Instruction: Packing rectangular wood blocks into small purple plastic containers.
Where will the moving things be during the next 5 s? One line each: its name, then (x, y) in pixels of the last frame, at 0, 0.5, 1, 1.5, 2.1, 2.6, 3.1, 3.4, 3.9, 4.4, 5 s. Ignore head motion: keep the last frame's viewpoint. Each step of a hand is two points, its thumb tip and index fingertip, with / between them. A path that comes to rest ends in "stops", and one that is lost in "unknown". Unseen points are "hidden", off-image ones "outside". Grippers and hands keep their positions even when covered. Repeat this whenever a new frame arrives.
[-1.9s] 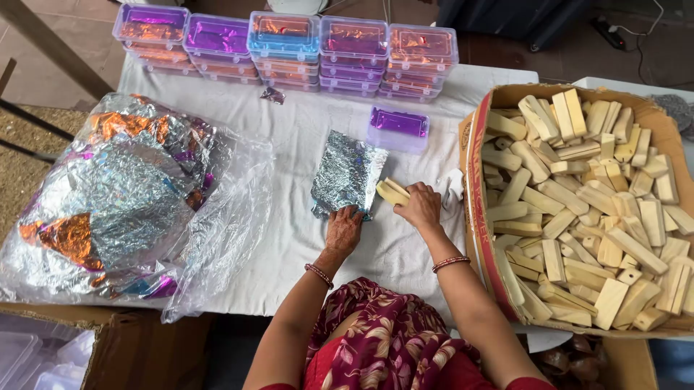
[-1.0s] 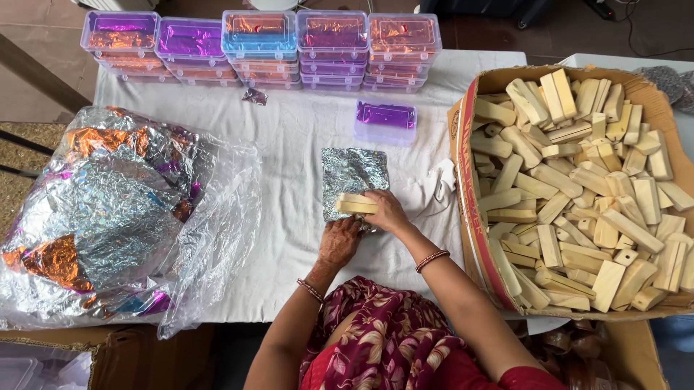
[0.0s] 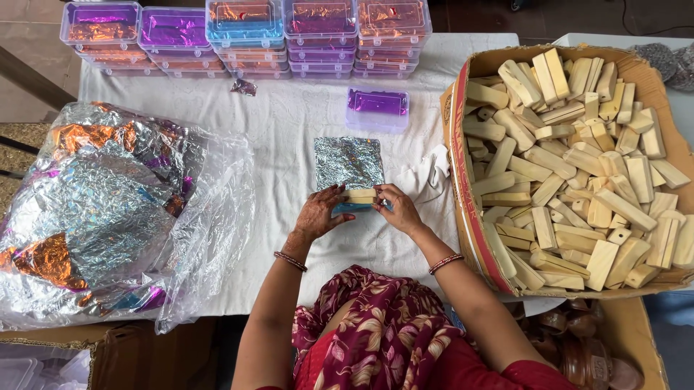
silver and blue foil sheet: (349, 173) (349, 172) (349, 169) (350, 169) (349, 168) (350, 166) (351, 160) (351, 159) (350, 163) (353, 170) (353, 177)
left hand: (351, 214)/(346, 196) (343, 198)/(341, 195) (349, 192)/(344, 186) (354, 191)/(346, 185) (352, 188)/(352, 182) (352, 184)/(351, 182) (345, 166)/(343, 163) (357, 186)/(347, 174) (354, 197)/(345, 178) (352, 190)/(347, 184) (351, 177)/(343, 178)
right hand: (374, 207)/(380, 202) (369, 196)/(375, 193) (369, 191)/(374, 190) (370, 191)/(372, 188) (360, 207)/(352, 200) (364, 198)/(356, 191) (356, 181)/(352, 174) (355, 180)/(353, 173) (357, 180)/(361, 176) (361, 168)/(375, 153) (356, 181)/(358, 169)

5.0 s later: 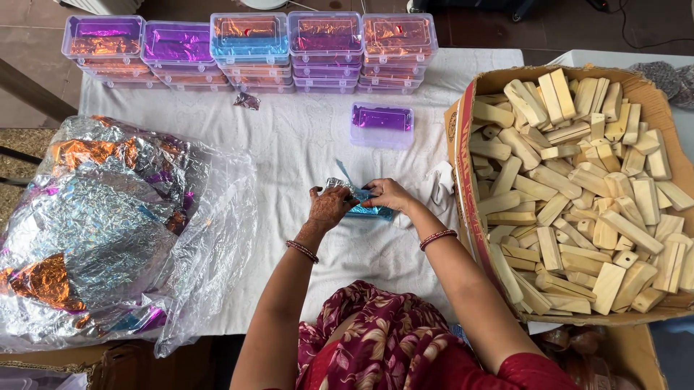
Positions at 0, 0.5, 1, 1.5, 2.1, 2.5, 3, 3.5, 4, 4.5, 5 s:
silver and blue foil sheet: (359, 200) (358, 206) (352, 222) (363, 231) (359, 229) (358, 224) (353, 227) (355, 221) (351, 222) (356, 208) (349, 201)
left hand: (357, 201)/(349, 201) (353, 204)/(348, 205) (343, 237)/(344, 229) (365, 256)/(358, 215) (345, 231)/(348, 224) (349, 224)/(345, 217) (342, 239)/(344, 218) (345, 224)/(341, 211) (340, 236)/(338, 223) (340, 202)/(339, 198) (338, 194)/(338, 194)
right hand: (362, 205)/(364, 191) (358, 211)/(367, 201) (368, 231)/(363, 229) (369, 240)/(361, 232) (373, 226)/(365, 224) (374, 222)/(370, 216) (376, 229)/(364, 219) (366, 219)/(364, 213) (368, 234)/(364, 217) (365, 206)/(367, 202) (358, 217)/(357, 197)

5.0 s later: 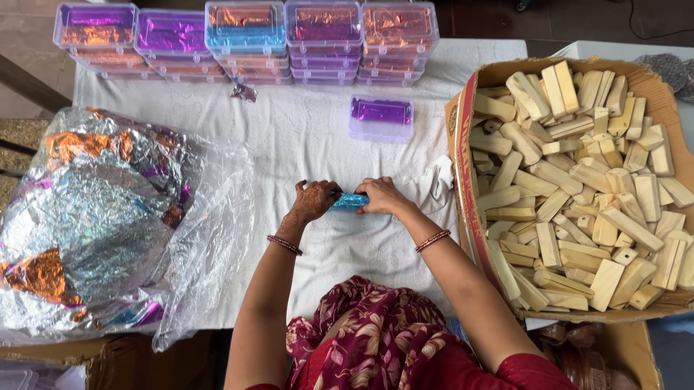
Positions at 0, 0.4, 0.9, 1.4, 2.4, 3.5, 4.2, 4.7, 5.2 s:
silver and blue foil sheet: (349, 202) (349, 194) (364, 152) (369, 119) (375, 123) (377, 126) (373, 130) (210, 91) (139, 52)
small purple plastic container: (381, 119) (381, 119) (375, 118) (377, 109) (376, 107) (378, 103) (374, 116) (197, 71) (124, 37)
left hand: (338, 195)/(338, 194) (354, 135)/(355, 140) (343, 102)/(349, 112) (352, 87)/(359, 97) (355, 118)/(365, 112) (361, 133)/(356, 123) (350, 138)/(341, 134) (202, 111)/(179, 122) (146, 71)/(126, 88)
right hand: (358, 218)/(358, 196) (363, 209)/(363, 190) (373, 168)/(379, 151) (380, 129)/(383, 110) (392, 127)/(393, 113) (380, 127)/(400, 116) (400, 144)/(400, 140) (340, 178)/(344, 165) (344, 187)/(344, 178)

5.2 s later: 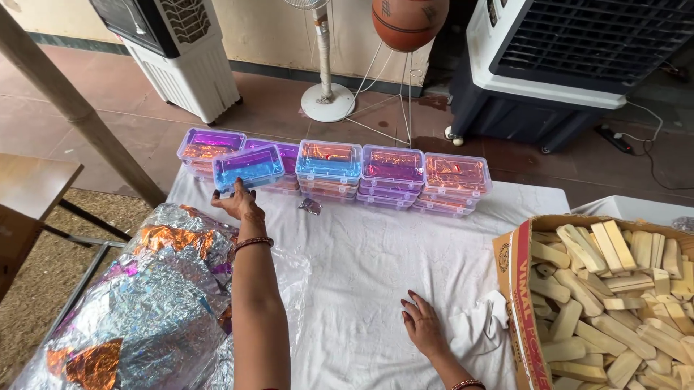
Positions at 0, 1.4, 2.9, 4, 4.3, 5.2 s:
silver and blue foil sheet: (250, 174) (253, 208) stops
small purple plastic container: (248, 168) (254, 200) stops
white wiping rag: (468, 323) (468, 323) (468, 323) (392, 338) (371, 352) (386, 367)
pale wood block: hidden hidden (544, 340) hidden hidden (372, 339)
pale wood block: hidden hidden (563, 355) hidden hidden (389, 381)
left hand: (241, 180)/(219, 191) (374, 299)/(365, 283) (408, 382)/(399, 347) (354, 322)/(374, 315) (366, 325)/(372, 314) (379, 333)/(388, 328)
right hand: (403, 312)/(403, 301) (415, 293)/(418, 280) (538, 371)/(567, 340) (370, 354)/(377, 337) (391, 359)/(377, 343) (400, 336)/(405, 320)

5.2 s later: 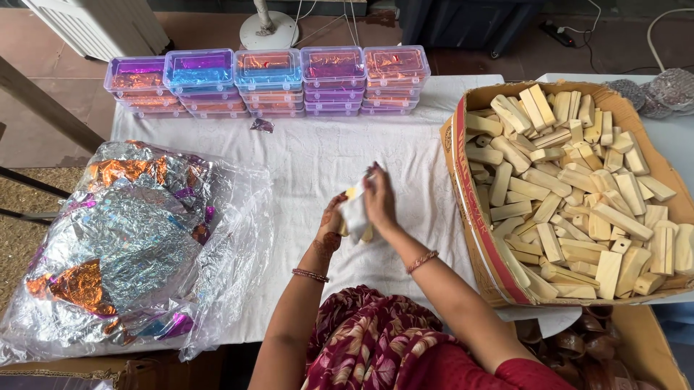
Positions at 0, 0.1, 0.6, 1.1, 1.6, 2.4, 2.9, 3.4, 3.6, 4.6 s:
white wiping rag: (357, 209) (342, 211) (333, 205) (345, 186) (339, 200) (357, 205) (364, 199) (368, 206) (353, 208) (360, 205)
pale wood block: (347, 211) hidden hidden hidden hidden (349, 227) (352, 225) (351, 225) hidden hidden
left hand: (352, 203)/(360, 201) (351, 202)/(360, 202) (351, 205)/(360, 202) (344, 204)/(353, 200) (337, 203)/(347, 196) (349, 208)/(357, 198) (355, 207)/(363, 203) (353, 209)/(363, 210) (344, 204)/(354, 203) (351, 202)/(360, 199)
right hand: (364, 177)/(367, 168) (329, 206)/(339, 175) (325, 229)/(327, 195) (327, 224)/(337, 222) (336, 216)/(336, 214) (363, 189)/(362, 180) (374, 186)/(369, 175) (373, 190)/(369, 183) (342, 210)/(341, 198) (360, 184)/(358, 184)

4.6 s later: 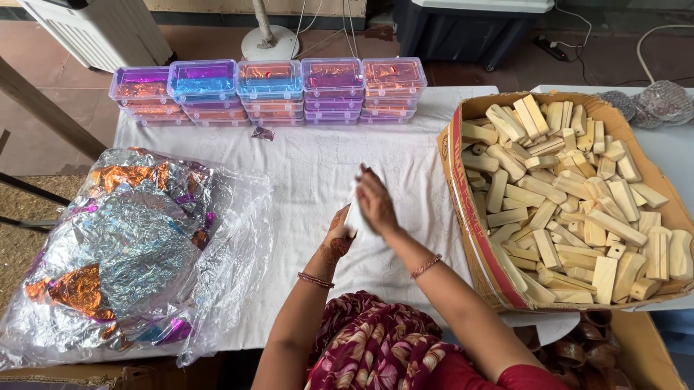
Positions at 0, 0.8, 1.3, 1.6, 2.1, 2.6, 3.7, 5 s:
white wiping rag: (357, 210) (333, 229) (347, 210) (349, 205) (352, 203) (345, 213) (365, 217) (339, 214)
left hand: (348, 208)/(357, 205) (343, 200)/(361, 194) (352, 203)/(361, 195) (345, 199)/(353, 196) (343, 205)/(356, 200) (342, 205)/(356, 197) (340, 213)/(335, 195) (345, 207)/(358, 203)
right hand: (357, 189)/(354, 189) (330, 213)/(336, 190) (339, 196)/(339, 182) (348, 185)/(353, 170) (343, 202)/(345, 191) (341, 212)/(341, 188) (366, 217)/(366, 208) (338, 236)/(328, 225)

